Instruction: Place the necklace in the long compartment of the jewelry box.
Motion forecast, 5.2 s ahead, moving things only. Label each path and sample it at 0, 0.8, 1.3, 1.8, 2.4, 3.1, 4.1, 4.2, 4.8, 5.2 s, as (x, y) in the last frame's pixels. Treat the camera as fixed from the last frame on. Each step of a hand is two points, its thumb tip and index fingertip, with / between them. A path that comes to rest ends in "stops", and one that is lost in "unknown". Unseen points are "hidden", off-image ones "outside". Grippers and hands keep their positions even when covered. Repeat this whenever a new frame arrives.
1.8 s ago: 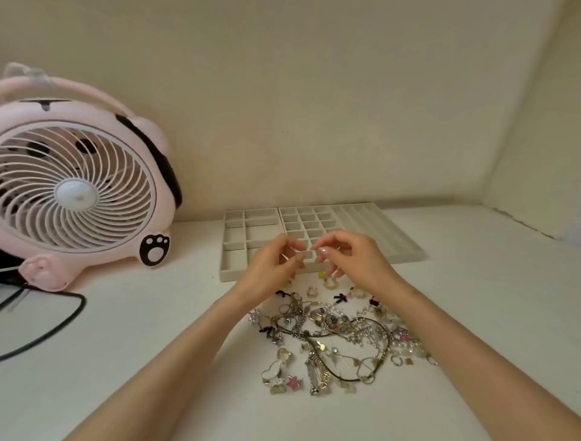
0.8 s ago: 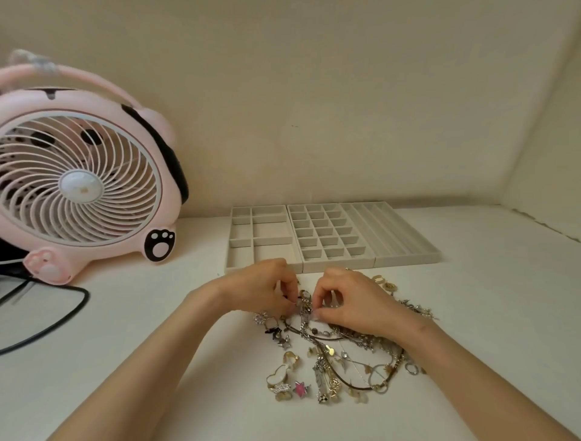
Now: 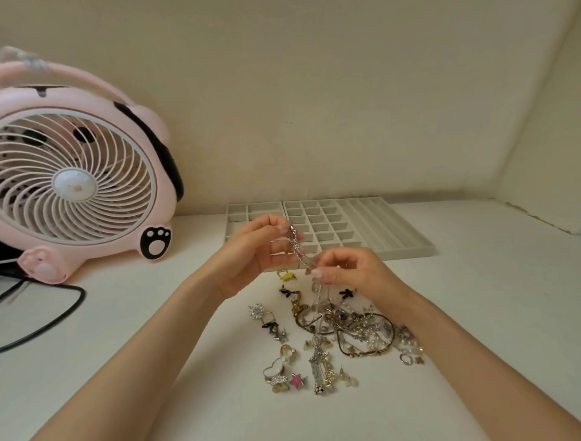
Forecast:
silver chain necklace: (313, 277) (312, 290) (315, 225) (318, 252) (293, 277) (305, 282) (301, 268) (305, 266) stops
left hand: (295, 229)/(291, 230) (289, 232)/(285, 238) (259, 220)/(262, 225) (262, 224)/(254, 230) (268, 232)/(258, 233) (265, 228)/(254, 235) (302, 229)/(295, 239) (309, 234)/(304, 243) (310, 234)/(309, 243) (304, 234)/(305, 244)
right hand: (310, 275)/(314, 278) (342, 250)/(336, 240) (366, 221)/(342, 245) (366, 233)/(373, 250) (348, 269)/(342, 265) (371, 233)/(376, 237) (341, 256)/(336, 240) (320, 266)/(313, 235) (306, 264)/(309, 260) (320, 256)/(325, 258)

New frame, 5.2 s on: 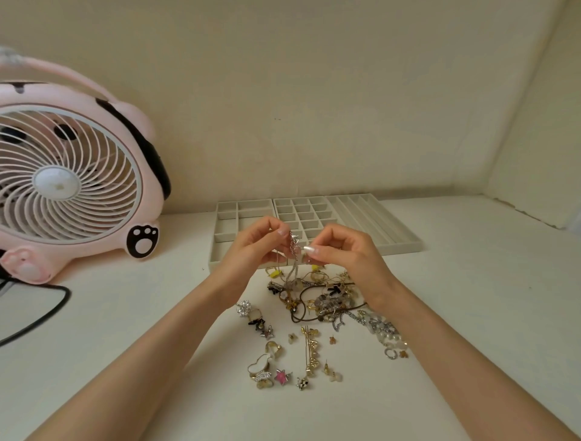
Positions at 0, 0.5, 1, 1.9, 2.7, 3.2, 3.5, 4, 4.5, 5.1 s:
silver chain necklace: (294, 264) (292, 262) (290, 269) (278, 238) (287, 241) (302, 236) (333, 268) (358, 205) (353, 215) (360, 219)
left hand: (289, 231)/(290, 241) (293, 241)/(294, 247) (305, 247)/(299, 252) (228, 191)/(220, 201) (234, 203)/(226, 194) (241, 211)/(243, 198) (279, 220)/(284, 216) (330, 188)/(335, 181) (318, 199)/(335, 196) (327, 223)/(335, 224)
right hand: (306, 253)/(310, 255) (317, 235)/(315, 242) (316, 236)/(311, 245) (328, 245)/(321, 234) (353, 236)/(347, 227) (373, 239)/(368, 233) (373, 236)/(376, 231) (376, 210)/(372, 208) (363, 228)/(360, 224) (362, 242)/(358, 240)

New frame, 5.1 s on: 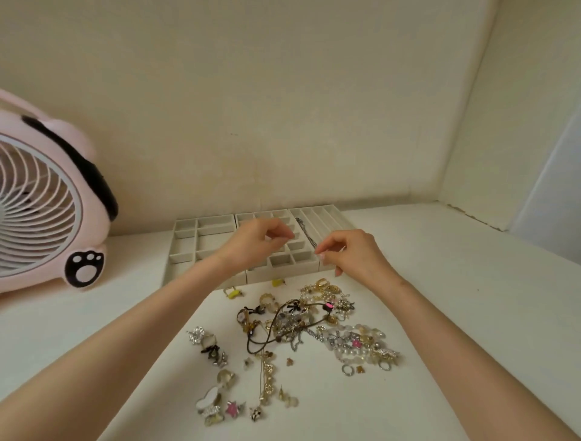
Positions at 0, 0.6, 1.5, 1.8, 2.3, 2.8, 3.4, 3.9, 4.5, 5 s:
gold necklace with small pearls: (315, 296) (307, 300) (307, 278) (305, 287) (314, 290) (316, 276) (308, 256) (313, 256) (313, 255) (326, 266)
left hand: (286, 238)/(293, 238) (282, 287)/(303, 292) (301, 277)/(297, 273) (288, 276)/(291, 274) (295, 295)/(300, 305) (316, 279)/(312, 273) (278, 246)/(281, 251) (275, 247)/(282, 255) (278, 244)/(286, 259) (304, 272)/(301, 253)
right hand: (320, 255)/(316, 253) (304, 302)/(301, 294) (307, 259)/(307, 254) (311, 274)/(312, 272) (312, 286)/(316, 284) (306, 263)/(306, 260) (316, 269)/(309, 252) (325, 253)/(320, 243) (322, 241)/(314, 233) (332, 230)/(323, 226)

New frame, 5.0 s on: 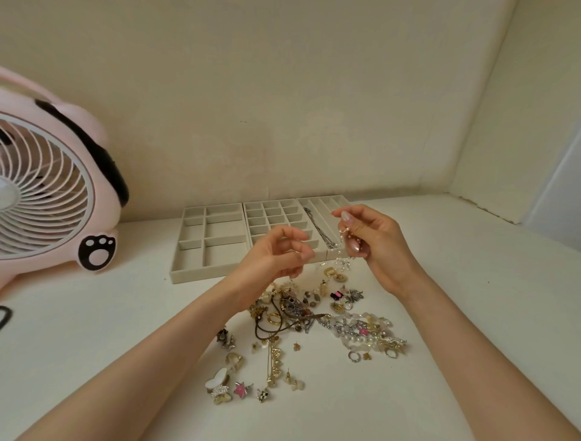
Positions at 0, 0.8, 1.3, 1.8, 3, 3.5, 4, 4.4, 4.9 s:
gold necklace with small pearls: (334, 255) (321, 257) (316, 249) (316, 241) (336, 222) (332, 226) stops
left hand: (312, 260)/(310, 241) (289, 234)/(284, 240) (283, 256)/(280, 253) (270, 219)/(271, 222) (318, 193)/(320, 189) (302, 222)/(305, 221) (281, 265)/(285, 265) (274, 272)/(278, 268) (265, 277)/(263, 267)
right hand: (341, 218)/(332, 215) (361, 204)/(346, 219) (348, 246)/(344, 217) (356, 235)/(351, 228) (347, 225)/(348, 228) (335, 237)/(333, 243) (300, 263)/(301, 269) (310, 267)/(312, 272) (288, 298)/(301, 300)

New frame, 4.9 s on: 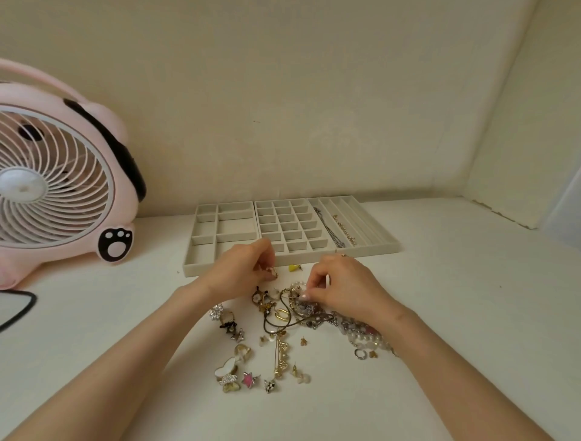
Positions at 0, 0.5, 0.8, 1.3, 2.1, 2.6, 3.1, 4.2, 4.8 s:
brown cord necklace: (287, 316) (287, 316) (287, 316) (296, 316) (292, 273) (276, 278) (278, 281) (314, 255) (323, 249)
pearl and stone bead bracelet: (302, 293) (318, 276) (318, 270) (316, 288) stops
left hand: (275, 273)/(272, 264) (286, 264)/(289, 261) (315, 270)/(319, 239) (309, 335)/(312, 314) (287, 228)/(290, 235) (283, 222)/(286, 245) (300, 247)/(306, 224) (287, 239)/(285, 245) (291, 267)/(284, 271)
right hand: (296, 295)/(309, 297) (317, 255)/(320, 261) (319, 249)/(319, 255) (317, 263)/(320, 264) (302, 273)/(304, 259) (317, 247)/(304, 243) (302, 262)/(297, 254) (344, 221)/(341, 221) (357, 217)/(354, 216)

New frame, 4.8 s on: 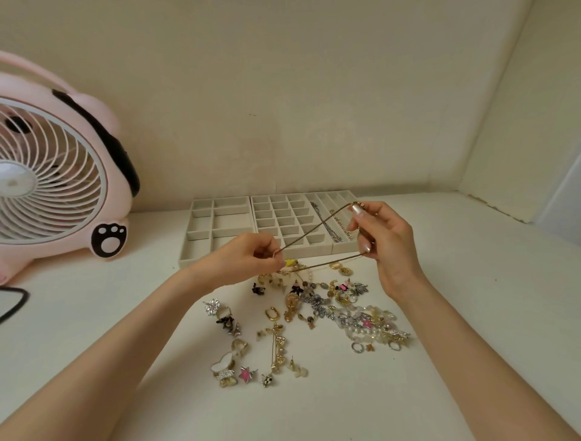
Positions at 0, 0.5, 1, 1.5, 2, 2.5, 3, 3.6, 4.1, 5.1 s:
brown cord necklace: (320, 244) (320, 236) (314, 258) (304, 261) (318, 250) (326, 247) (313, 258) (315, 261) (325, 242) (337, 207)
left hand: (287, 262)/(280, 266) (271, 228)/(287, 240) (287, 235)/(289, 231) (310, 248)/(311, 244) (325, 238)/(315, 221) (327, 243)/(326, 245) (335, 229)/(326, 234) (334, 229)/(337, 227) (347, 194)/(345, 204) (314, 152)/(316, 154)
right hand: (354, 211)/(351, 210) (361, 221)/(362, 208) (334, 243)/(324, 236) (325, 257)/(309, 213) (326, 237)/(323, 225) (342, 219)/(340, 214) (314, 240)/(314, 232) (327, 238)/(320, 238) (327, 214)/(323, 195) (362, 238)/(363, 231)

